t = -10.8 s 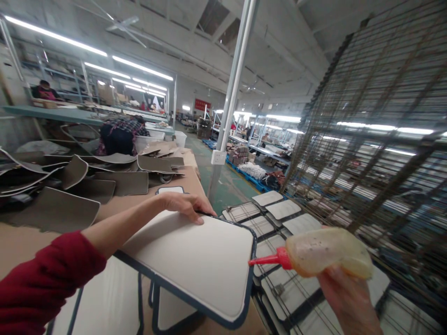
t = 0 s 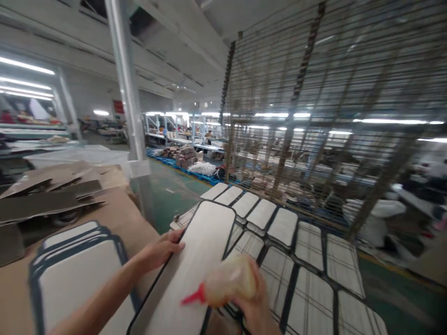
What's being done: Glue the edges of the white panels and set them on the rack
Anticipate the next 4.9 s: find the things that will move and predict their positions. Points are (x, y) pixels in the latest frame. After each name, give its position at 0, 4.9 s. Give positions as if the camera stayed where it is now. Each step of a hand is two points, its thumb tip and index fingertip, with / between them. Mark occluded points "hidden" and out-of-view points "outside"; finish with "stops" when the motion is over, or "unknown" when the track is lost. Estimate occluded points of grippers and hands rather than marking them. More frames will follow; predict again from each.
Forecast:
white panel with dark border: (82, 288) (105, 326)
left hand: (191, 250)/(201, 231) (76, 281)/(66, 260)

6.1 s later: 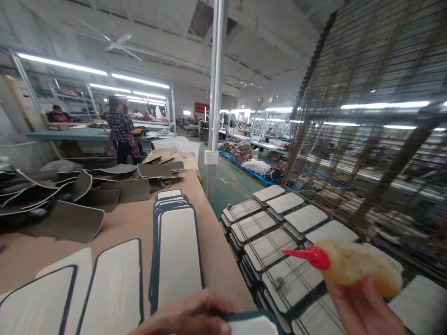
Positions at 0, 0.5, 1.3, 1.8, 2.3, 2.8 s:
glue squeeze bottle with red nozzle: (353, 264) (415, 276) (361, 260) (350, 254) (340, 249) (332, 244)
white panel with dark border: (248, 327) (239, 307) outside outside (236, 323) (203, 293)
left hand: (230, 329)/(225, 333) (276, 294)/(276, 296) (296, 316)/(298, 314) outside/(298, 317) (280, 301)/(266, 287) (245, 257)/(231, 252)
right hand: (358, 269)/(347, 261) (416, 280)/(395, 239) (386, 265)/(332, 220) unknown

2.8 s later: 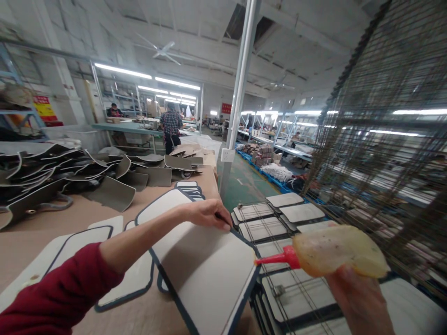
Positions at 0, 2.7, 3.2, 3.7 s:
glue squeeze bottle with red nozzle: (332, 252) hidden (280, 249) (270, 252)
white panel with dark border: (197, 261) (178, 247) (178, 249) (176, 255)
left hand: (237, 241)/(227, 237) (205, 202)/(194, 207) (203, 202)/(192, 207) (203, 199)/(192, 203)

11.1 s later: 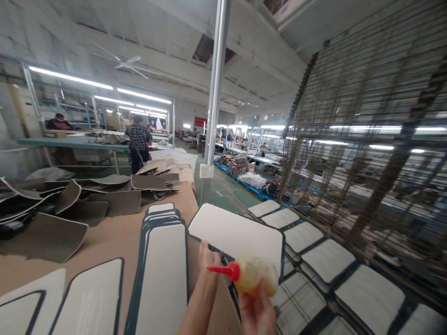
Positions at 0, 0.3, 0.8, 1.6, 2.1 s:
glue squeeze bottle with red nozzle: (253, 275) (263, 266) (256, 286) (336, 264) (329, 258)
white panel with dark border: (236, 239) (241, 239) (236, 250) (203, 266) (195, 271)
left hand: (222, 230)/(221, 236) (217, 255)/(222, 258) (230, 234)/(231, 214) (221, 246)/(219, 243) (215, 249)/(220, 248)
right hand: (262, 277)/(254, 273) (270, 269)/(267, 261) (269, 289)/(262, 281) (340, 263)/(342, 247) (332, 259)/(322, 234)

